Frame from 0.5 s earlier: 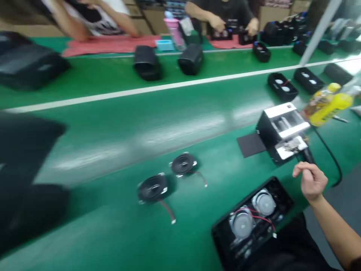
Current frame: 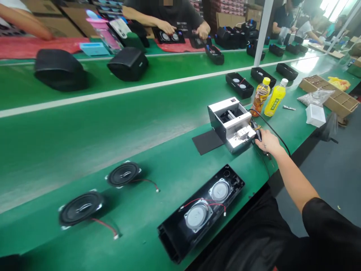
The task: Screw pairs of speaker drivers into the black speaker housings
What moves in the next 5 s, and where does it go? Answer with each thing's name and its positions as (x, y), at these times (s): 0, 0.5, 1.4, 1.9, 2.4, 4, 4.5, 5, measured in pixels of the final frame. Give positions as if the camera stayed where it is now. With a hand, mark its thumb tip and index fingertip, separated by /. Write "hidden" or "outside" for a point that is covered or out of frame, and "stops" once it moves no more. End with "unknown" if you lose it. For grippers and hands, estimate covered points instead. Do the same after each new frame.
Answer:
black electric screwdriver with yellow bands: (259, 136) (285, 128) (272, 128) (264, 117) (254, 105) hidden (220, 142) (215, 145)
right hand: (253, 137)/(256, 132) (282, 132)/(279, 130) (271, 110)/(258, 129) unknown

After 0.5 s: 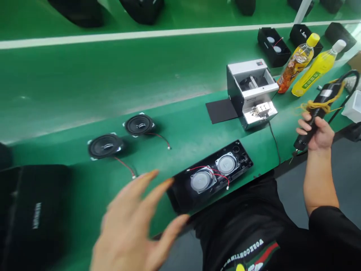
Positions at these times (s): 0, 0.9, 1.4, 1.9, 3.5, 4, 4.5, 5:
black electric screwdriver with yellow bands: (318, 114) (305, 109) (301, 91) (295, 69) hidden (237, 112) (230, 114) (313, 83)
left hand: (170, 210)/(163, 179) (227, 166)/(223, 158) (224, 169)/(224, 156) (214, 180)/(223, 161) (224, 176)/(229, 157) (224, 174)/(228, 156) (221, 173)/(228, 156) (222, 174)/(230, 160)
right hand: (313, 118)/(307, 116) (315, 84)/(284, 109) unknown

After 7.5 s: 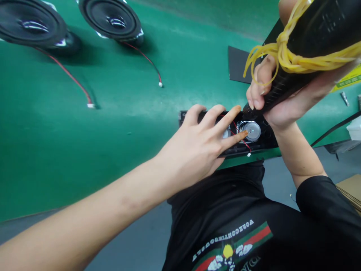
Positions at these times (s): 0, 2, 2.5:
black electric screwdriver with yellow bands: (307, 53) hidden outside
left hand: (222, 153)/(247, 133) (219, 140)/(217, 126) (214, 135)/(219, 124)

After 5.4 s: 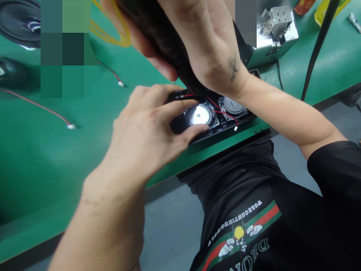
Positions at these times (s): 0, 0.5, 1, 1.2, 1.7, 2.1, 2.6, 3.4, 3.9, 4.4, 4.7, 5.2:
left hand: (205, 119)/(198, 104) (202, 118)/(196, 105) (199, 118)/(200, 105) (194, 120)/(197, 100) (191, 116)/(189, 105) (184, 115)/(153, 87) (200, 117)/(159, 88) (200, 114)/(175, 100) (199, 114)/(176, 101) (199, 116)/(182, 107) (198, 119)/(184, 107) (183, 114)/(152, 87)

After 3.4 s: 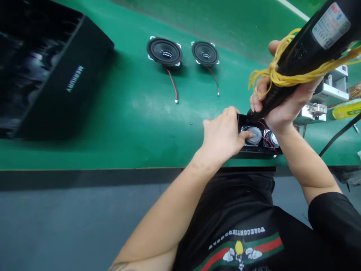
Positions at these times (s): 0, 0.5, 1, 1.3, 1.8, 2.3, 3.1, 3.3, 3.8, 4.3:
black electric screwdriver with yellow bands: (296, 64) (291, 65) (279, 78) (270, 84) outside outside outside outside outside outside
left hand: (248, 133)/(237, 119) (247, 133)/(238, 119) (245, 134)/(239, 124) (244, 136)/(239, 124) (238, 129)/(232, 106) (273, 156)/(275, 148) (267, 143)/(270, 140) (258, 154)/(269, 139) (258, 147)/(270, 141) (256, 151)/(271, 142)
right hand: (317, 65)/(267, 47) (309, 74)/(261, 57) (279, 91)/(243, 98) (271, 96)/(240, 96) outside outside outside outside unknown

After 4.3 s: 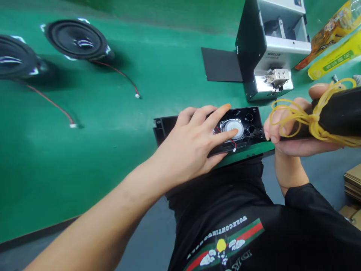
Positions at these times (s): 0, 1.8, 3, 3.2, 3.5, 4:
black electric screwdriver with yellow bands: (330, 117) outside outside outside outside outside
left hand: (221, 150)/(235, 134) (222, 147)/(233, 132) (214, 145)/(226, 131) stops
right hand: (344, 116)/(290, 131) outside/(358, 43) outside outside outside/(332, 40) outside

